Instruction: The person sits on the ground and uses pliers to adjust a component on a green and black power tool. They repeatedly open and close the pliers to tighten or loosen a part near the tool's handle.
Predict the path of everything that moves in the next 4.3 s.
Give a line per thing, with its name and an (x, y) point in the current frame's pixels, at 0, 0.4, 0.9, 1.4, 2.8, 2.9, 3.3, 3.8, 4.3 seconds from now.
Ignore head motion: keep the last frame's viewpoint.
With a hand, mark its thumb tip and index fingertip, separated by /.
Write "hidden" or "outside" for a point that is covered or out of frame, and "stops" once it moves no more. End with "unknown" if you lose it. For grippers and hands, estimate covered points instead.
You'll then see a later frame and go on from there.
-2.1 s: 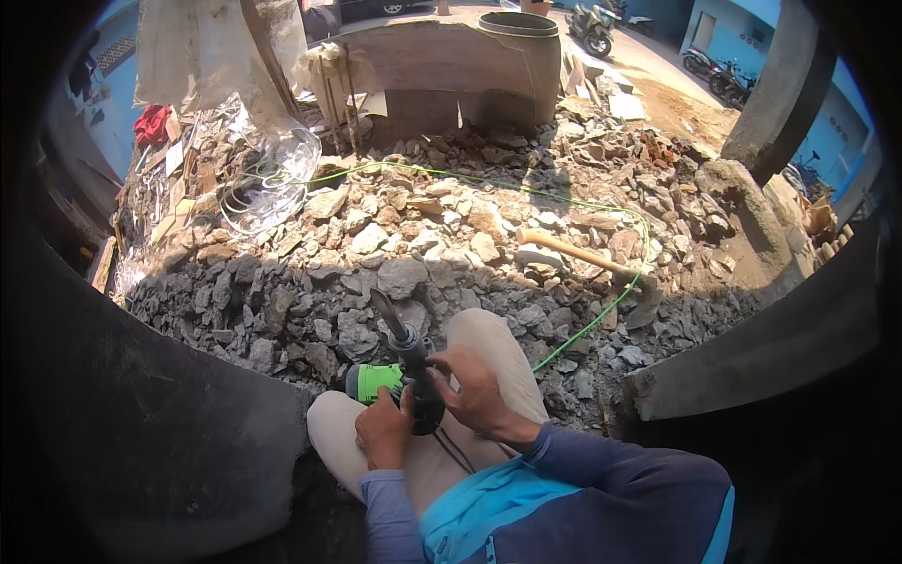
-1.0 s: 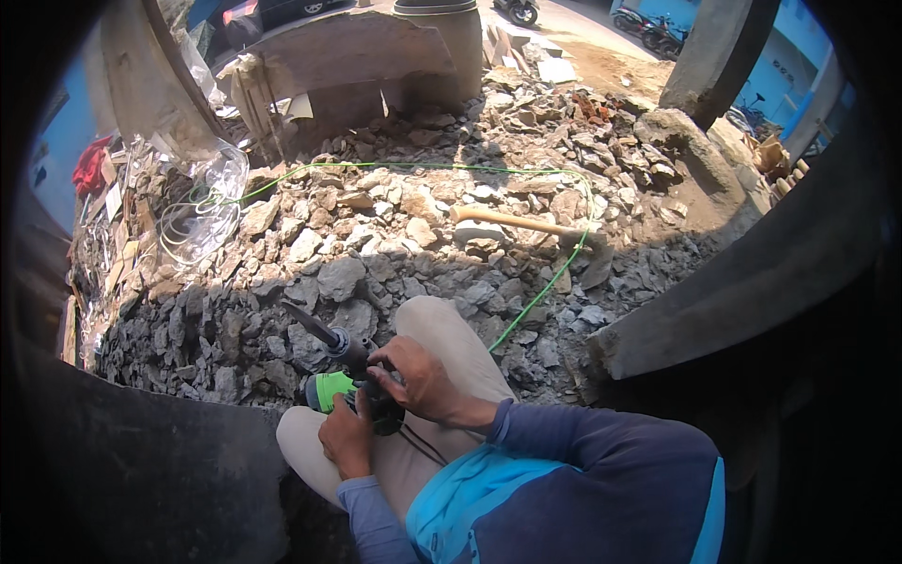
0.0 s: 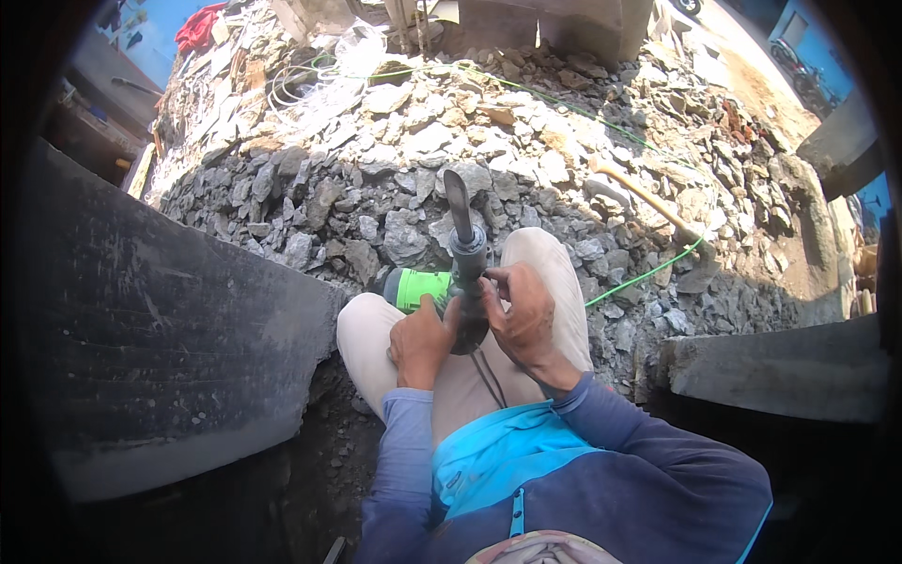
red-handled pliers: (496, 288) (540, 368) stops
left hand: (455, 302)/(430, 310) (442, 286)/(426, 282) (454, 273)/(444, 267) (450, 263)/(440, 257) (448, 273)/(441, 267) (450, 274)/(441, 269) (433, 257)/(433, 248) (435, 246)/(433, 226) (430, 241)/(432, 228)
right hand: (484, 287)/(492, 272) (500, 260)/(482, 246) (494, 269)/(481, 248) (495, 257)/(484, 251) (502, 277)/(492, 257) (504, 287)/(486, 270) (509, 291)/(490, 277) (503, 292)/(484, 275) (499, 289)/(481, 267)

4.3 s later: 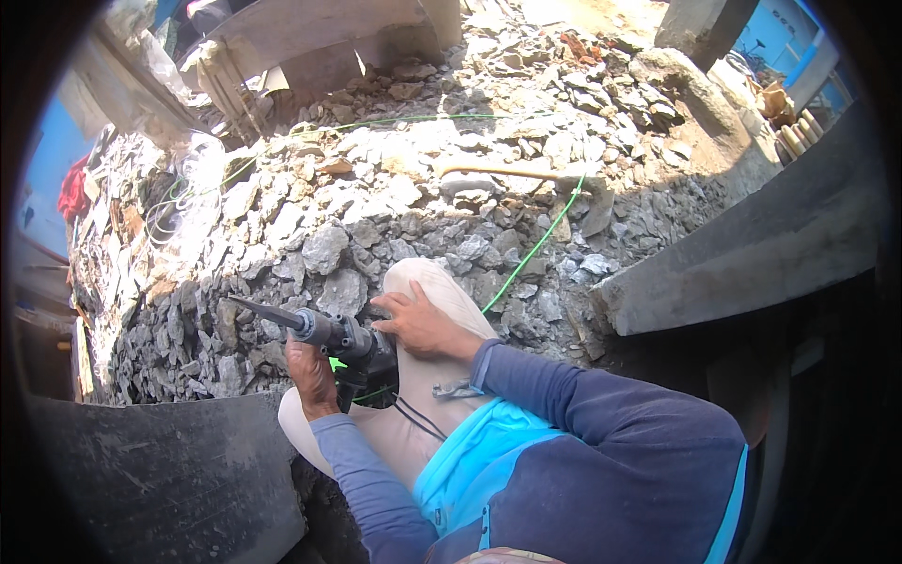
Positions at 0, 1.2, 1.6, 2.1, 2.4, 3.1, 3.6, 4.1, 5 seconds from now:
green and black demolition hammer: (355, 350) (357, 356) (356, 351) (361, 354) (358, 350) (364, 356) (362, 346) (370, 342) (370, 339)
red-handled pliers: (455, 391) (455, 391) (455, 391) (455, 391) (455, 391) (456, 391) (473, 380) (447, 318) (327, 250)
left hand: (309, 326)/(308, 312) (324, 328)/(330, 316) (324, 328)/(326, 315) (318, 332)/(319, 315) (313, 333)/(315, 319) (307, 346)/(315, 337) (311, 342)/(322, 334) (327, 331)/(336, 324) (325, 326)/(335, 321)
right hand: (400, 331)/(375, 320) (402, 319)/(386, 297) (400, 317)/(386, 297) (397, 320)/(385, 300) (394, 322)/(384, 304) (472, 384)/(457, 356) (495, 390)/(494, 373) (483, 322)/(452, 294) (376, 232)/(339, 259)

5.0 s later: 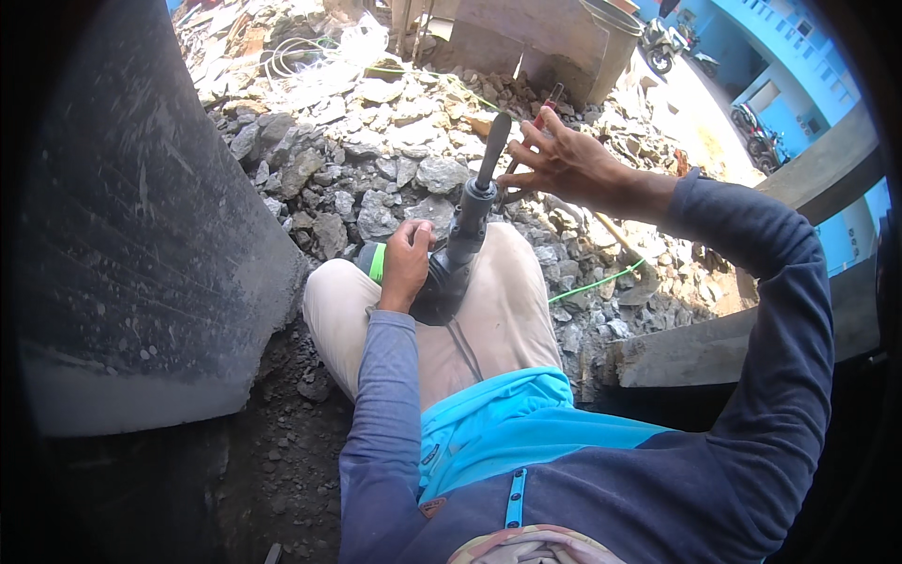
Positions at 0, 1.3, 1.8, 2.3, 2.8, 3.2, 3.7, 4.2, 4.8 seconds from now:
right hand: (545, 178)/(501, 176) (530, 174)/(499, 161) (540, 176)/(531, 157) (532, 171)/(490, 172) (532, 172)/(492, 174) (548, 179)/(505, 173) (539, 168)/(492, 168) (530, 171)/(490, 172) (524, 168)/(500, 147)

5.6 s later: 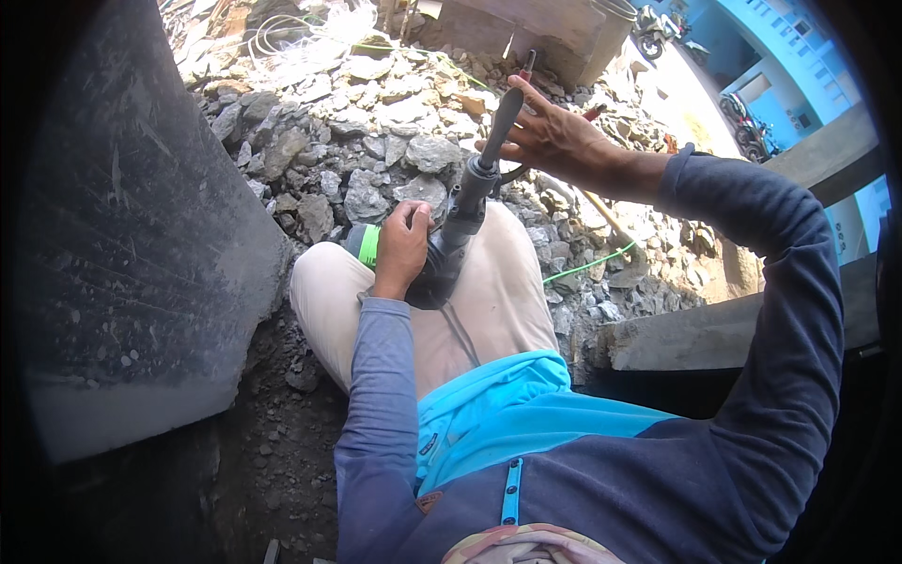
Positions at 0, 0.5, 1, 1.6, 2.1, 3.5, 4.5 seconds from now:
red-handled pliers: (526, 145) (526, 144) (542, 165) (541, 179) (528, 148) (524, 149) (526, 155)
right hand: (528, 147)/(488, 135) (532, 142)/(481, 139) (548, 160)/(531, 146) (556, 178)/(521, 172) (525, 142)/(490, 130) (522, 140)/(468, 141) (530, 141)/(522, 124)

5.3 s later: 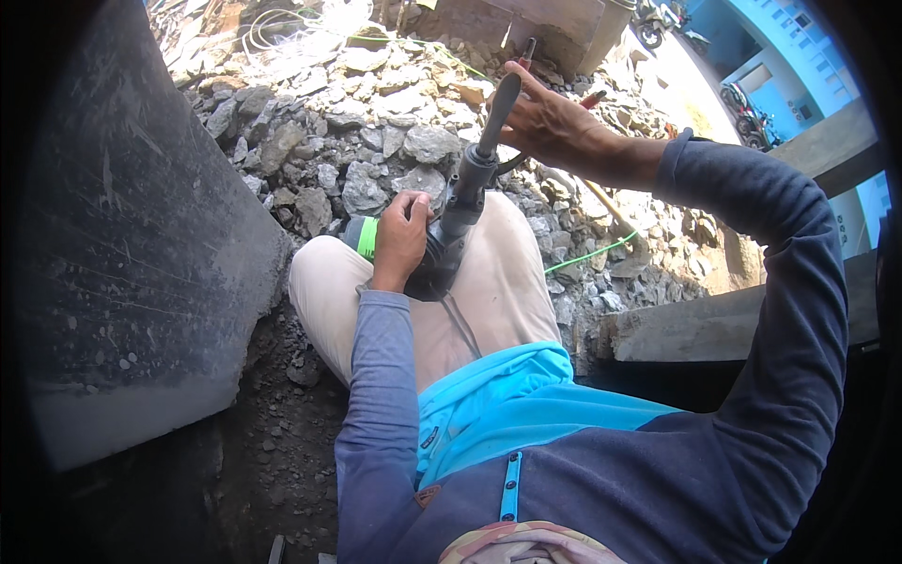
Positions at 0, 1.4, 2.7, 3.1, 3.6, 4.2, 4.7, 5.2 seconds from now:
green and black demolition hammer: (450, 228) (450, 228) (446, 236) (436, 230) (422, 250) (431, 246) stops
red-handled pliers: (527, 138) (533, 138) (542, 248) (533, 281) (516, 236) (530, 171) (517, 173) (514, 176)
left hand: (423, 196)/(427, 199) (423, 197)/(426, 201) (426, 223)/(412, 236) (414, 238)/(393, 258) (395, 239)/(371, 268) (397, 237)/(377, 260) stops
right hand: (523, 136)/(484, 116) (528, 133)/(496, 113) (551, 260)/(539, 264) (531, 273)/(506, 274) (535, 258)/(509, 226) (547, 169)/(496, 170) (521, 168)/(482, 171) (518, 177)/(489, 175)

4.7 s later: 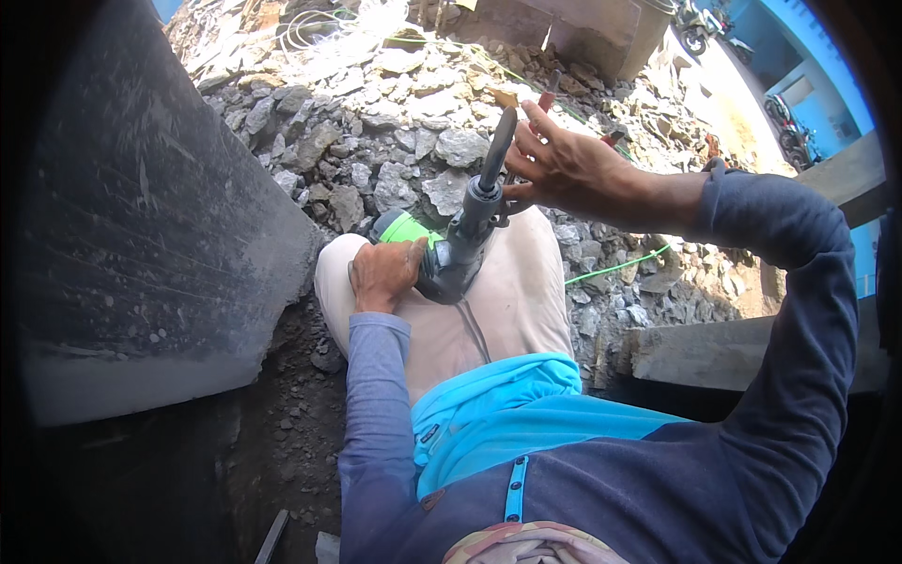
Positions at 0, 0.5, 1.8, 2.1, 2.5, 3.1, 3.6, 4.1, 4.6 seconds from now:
red-handled pliers: (536, 183) (533, 186) (536, 190) (536, 182) (538, 185) (538, 188) (542, 196) (544, 202) (563, 206)
right hand: (539, 178)/(501, 180) (537, 187)/(509, 184) (547, 189)/(511, 185) (555, 184)/(526, 173) (560, 176)/(522, 181) (556, 184)/(511, 192) (559, 190)/(527, 173) (566, 195)/(564, 190) (609, 195)/(560, 201)

